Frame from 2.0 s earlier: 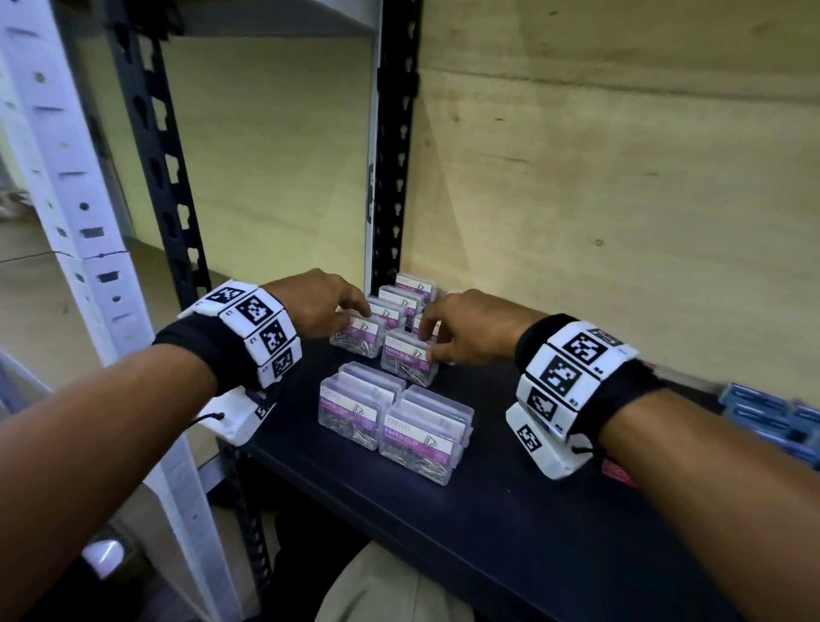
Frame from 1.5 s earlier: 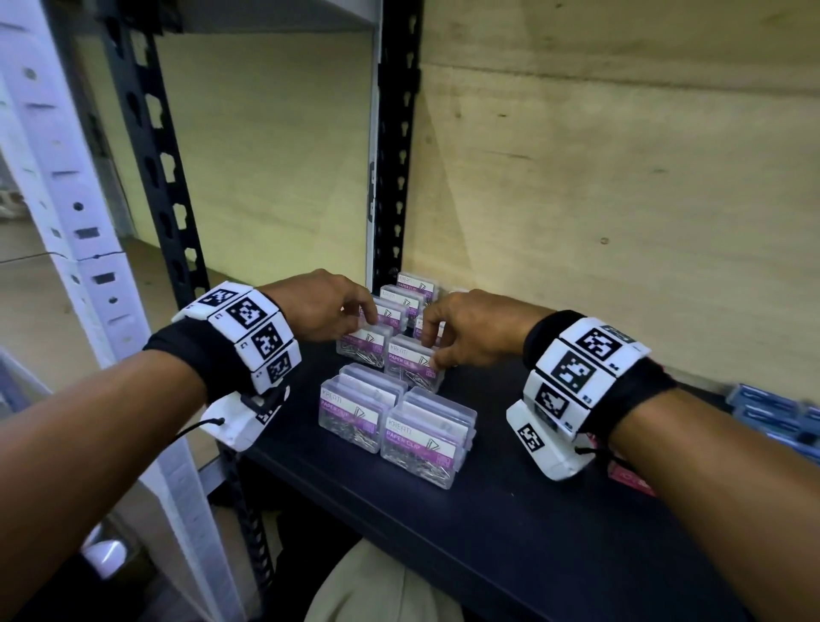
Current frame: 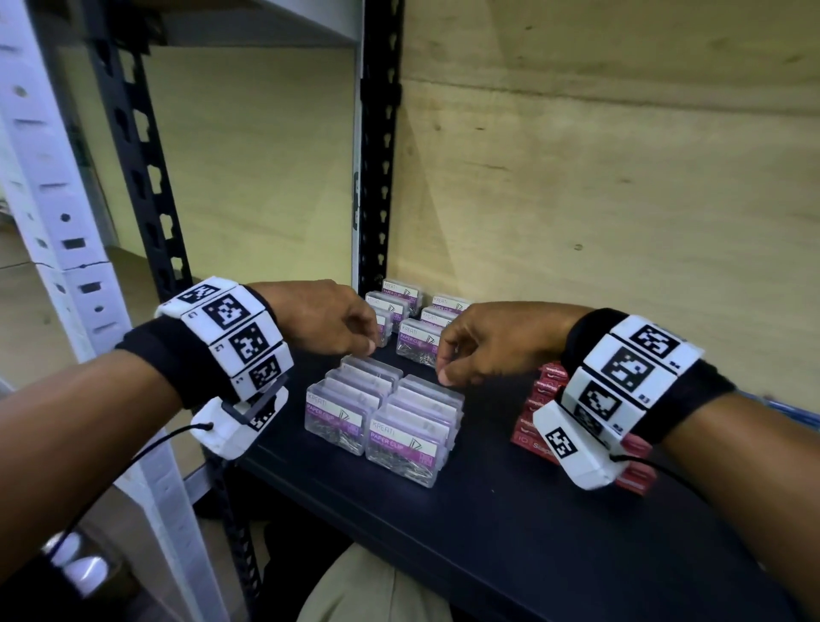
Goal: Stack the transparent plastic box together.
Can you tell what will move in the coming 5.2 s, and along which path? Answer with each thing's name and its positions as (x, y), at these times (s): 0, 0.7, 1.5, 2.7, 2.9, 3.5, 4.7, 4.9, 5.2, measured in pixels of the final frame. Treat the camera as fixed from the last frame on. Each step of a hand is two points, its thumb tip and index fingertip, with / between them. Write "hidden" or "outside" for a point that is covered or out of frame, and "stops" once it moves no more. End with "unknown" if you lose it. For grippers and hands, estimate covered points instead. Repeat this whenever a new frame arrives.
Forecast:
clear plastic paper clip box: (382, 324) (368, 323) (379, 348) (383, 358) stops
clear plastic paper clip box: (419, 342) (421, 340) (429, 365) (442, 379) stops
clear plastic paper clip box: (388, 305) (388, 305) (388, 305) (387, 311) (388, 313) (392, 327) (396, 353) stops
clear plastic paper clip box: (438, 317) (438, 317) (438, 317) (441, 321) (440, 324) (442, 338) (450, 368) stops
left hand: (379, 347)/(383, 348) (372, 304)/(380, 304) (386, 335)/(396, 334) (388, 294)/(393, 288) (387, 296)/(399, 287) (392, 311)/(406, 309) (400, 343)/(409, 346) (405, 322)/(409, 323) (392, 287)/(404, 284)
right hand: (436, 382)/(440, 381) (422, 330)/(416, 318) (429, 360)/(422, 349) (447, 313)/(448, 300) (446, 319)/(445, 302) (453, 337)/(448, 326) (464, 368)/(452, 364) (462, 331)/(459, 331) (462, 293)/(461, 283)

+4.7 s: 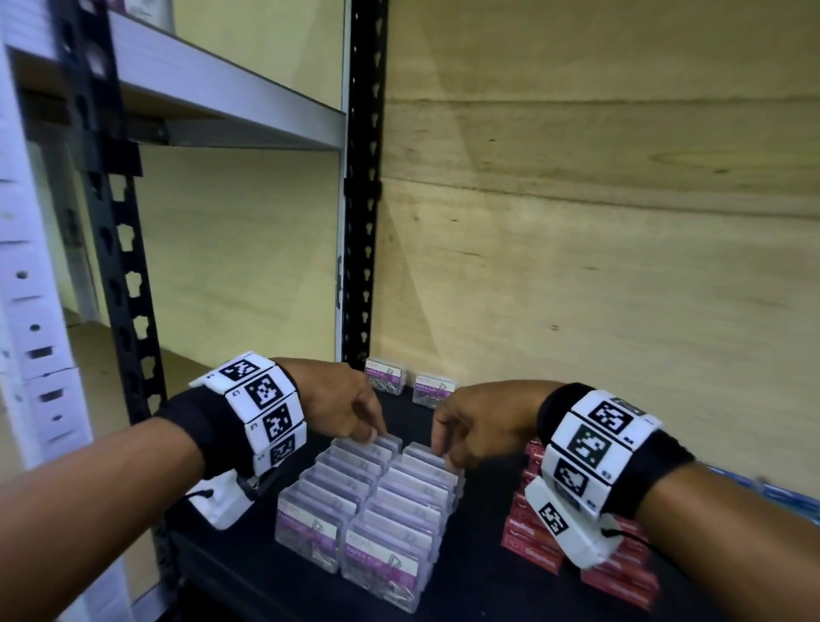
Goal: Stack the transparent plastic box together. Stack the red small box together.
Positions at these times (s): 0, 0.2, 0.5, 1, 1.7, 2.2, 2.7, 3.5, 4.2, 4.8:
clear plastic paper clip box: (384, 376) (384, 376) (386, 376) (384, 376) (391, 397) (390, 423) (391, 429) stops
clear plastic paper clip box: (433, 390) (433, 390) (433, 390) (432, 391) (439, 409) (443, 438) (440, 446) stops
small red staples box: (530, 548) (530, 548) (530, 548) (530, 548) (530, 548) (530, 548) (530, 548) (530, 548) (530, 548) (561, 591)
small red staples box: (619, 585) (619, 585) (619, 585) (619, 585) (619, 585) (619, 585) (619, 585) (619, 585) (619, 585) outside
left hand: (380, 435)/(390, 436) (385, 411)/(391, 409) (373, 369)/(387, 364) (379, 367)/(396, 356) (392, 382)/(407, 380) (389, 411)/(409, 411) (385, 426)/(404, 428) (429, 419)/(428, 409) (522, 543)/(536, 514) (554, 571)/(561, 569)
right hand: (447, 461)/(435, 455) (444, 419)/(442, 418) (444, 374)/(443, 362) (433, 386)/(434, 366) (439, 400)/(437, 387) (443, 431)/(438, 419) (443, 445)/(433, 435) (471, 448)/(458, 433) (640, 593)/(636, 575) outside

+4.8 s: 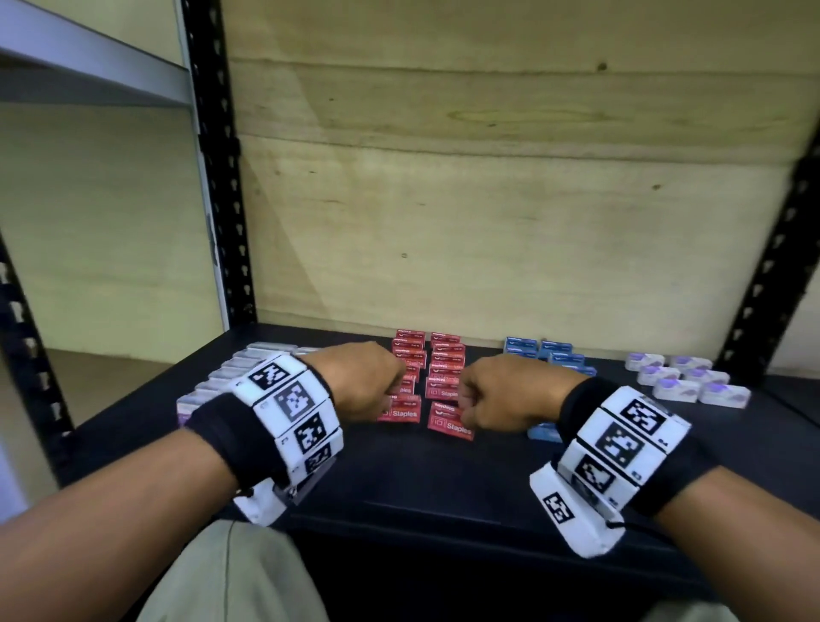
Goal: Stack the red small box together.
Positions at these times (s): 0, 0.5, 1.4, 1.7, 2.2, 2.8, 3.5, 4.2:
small red staples box: (401, 410) (398, 439) (399, 445) (400, 444) (404, 448) (397, 448) stops
small red staples box: (450, 422) (454, 443) (448, 451) stops
small red staples box: (405, 387) (405, 387) (405, 387) (405, 387) (405, 387) (405, 387) (396, 384) (380, 421)
small red staples box: (442, 390) (442, 390) (442, 390) (442, 390) (442, 390) (442, 390) (442, 388) (454, 430)
left hand: (392, 396)/(397, 392) (392, 428)/(398, 423) (389, 441)/(395, 433) (389, 441)/(395, 433) (398, 433)/(399, 410) (393, 355)/(403, 350) (377, 371)/(384, 367) (368, 412)/(375, 403)
right hand: (459, 412)/(466, 413) (467, 439)/(469, 439) (462, 451)/(461, 443) (460, 451)/(460, 443) (457, 444)/(460, 437) (444, 351)/(442, 346) (457, 380)/(459, 376) (468, 428)/(464, 425)

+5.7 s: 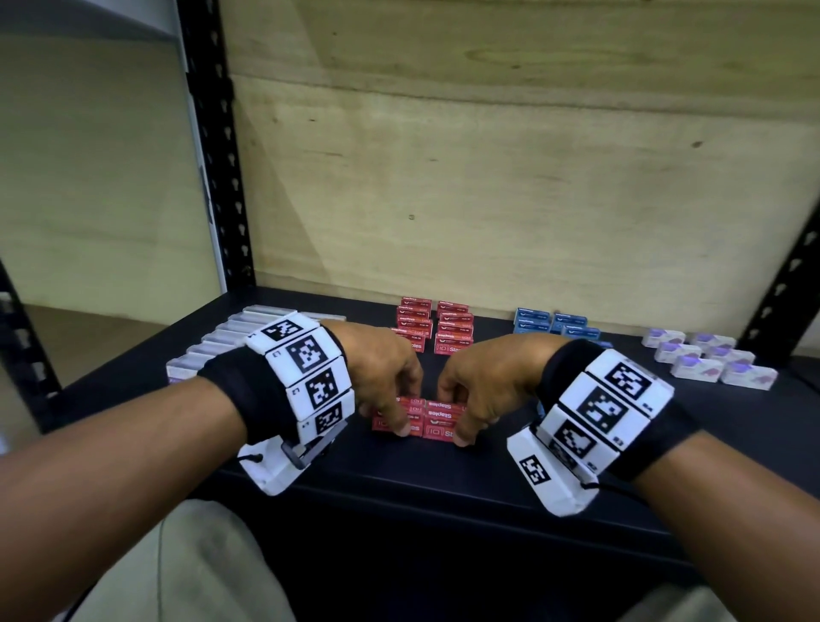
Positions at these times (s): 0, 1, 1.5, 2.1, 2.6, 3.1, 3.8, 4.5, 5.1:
small red staples box: (410, 341) (410, 341) (408, 352) (406, 366) (388, 394) (403, 398) stops
small red staples box: (452, 345) (452, 345) (453, 344) (456, 365) (466, 403) (461, 404) (448, 402) stops
left hand: (413, 432)/(415, 405) (402, 319)/(405, 314) unknown
right hand: (453, 443)/(450, 423) (467, 333)/(463, 319) (470, 338)/(471, 332) (475, 361)/(472, 356) (491, 413)/(486, 408) (467, 451)/(460, 419) (450, 437)/(438, 405) (464, 317)/(464, 309) (480, 317)/(472, 324)

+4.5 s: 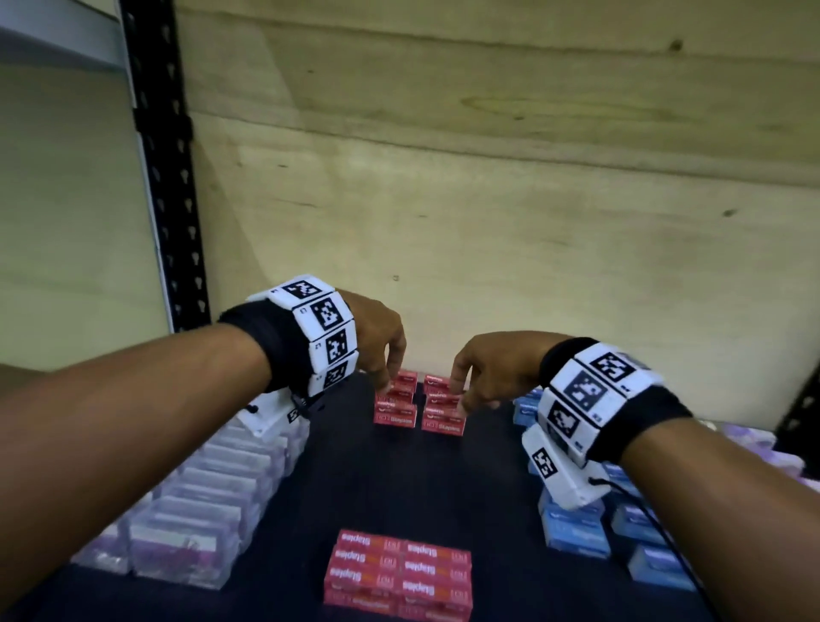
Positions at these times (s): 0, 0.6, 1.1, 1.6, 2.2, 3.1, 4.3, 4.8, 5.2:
small red staples box: (396, 413) (389, 425) (384, 435) (366, 502) (358, 521) (372, 527) stops
small red staples box: (443, 421) (443, 422) (445, 445) (452, 523) (458, 544) (437, 538) stops
small red staples box: (398, 392) (398, 392) (398, 392) (398, 392) (398, 392) hidden (390, 422) (367, 491) (358, 510)
small red staples box: (443, 401) (443, 401) (443, 401) (443, 401) (443, 401) (443, 401) (442, 422) (443, 501) (447, 525)
right hand: (455, 412)/(454, 398) (474, 407)/(464, 414) (473, 439)/(463, 431) (483, 531)/(473, 518) (481, 523)/(464, 546) (445, 477)/(459, 478) (465, 421)/(460, 411) (469, 509)/(468, 497) (478, 548)/(470, 528)

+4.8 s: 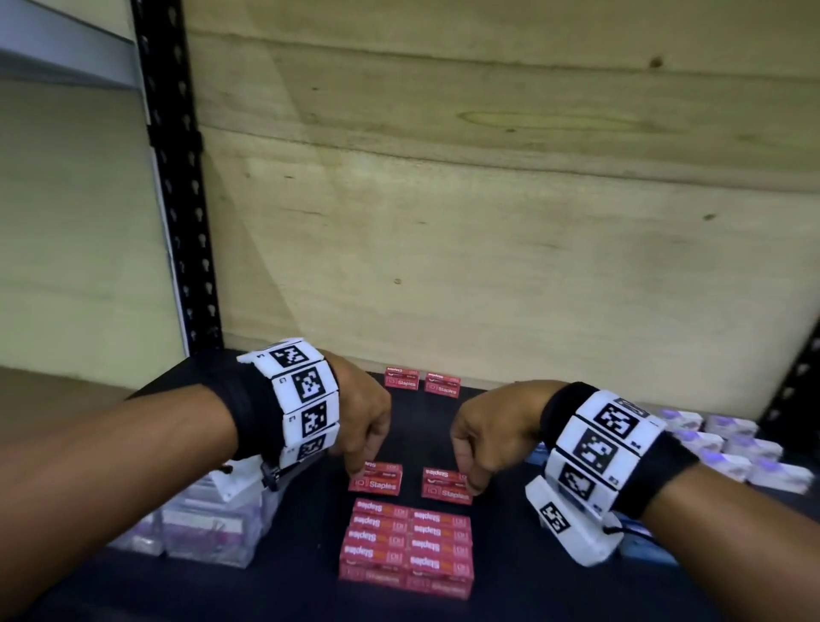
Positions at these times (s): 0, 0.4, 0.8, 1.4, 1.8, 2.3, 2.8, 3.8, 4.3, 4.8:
small red staples box: (375, 478) (368, 495) (375, 497) (383, 498) stops
small red staples box: (446, 486) (450, 507) (452, 508) (440, 506) stops
small red staples box: (401, 378) (401, 378) (401, 378) (401, 378) (401, 378) (401, 378) (402, 378) (378, 457) (368, 484) (376, 487)
small red staples box: (442, 383) (442, 383) (442, 383) (442, 383) (442, 383) (442, 383) (441, 384) (439, 468) (455, 496) (448, 497)
left hand: (356, 471)/(361, 462) (336, 489)/(364, 480) (348, 492)/(377, 489) (360, 499)/(386, 496) (364, 499)/(389, 496) (373, 435)/(381, 429) (388, 370)/(392, 359) (362, 452)/(363, 443) (330, 492)/(361, 477) (351, 493)/(380, 488)
right hand: (470, 493)/(469, 483) (478, 527)/(471, 509) (488, 526)/(462, 510) (470, 522)/(449, 508) (473, 520)/(448, 509) (465, 450)/(454, 437) (462, 384)/(467, 383) (461, 471)/(456, 467) (484, 516)/(467, 503) (479, 515)/(455, 503)

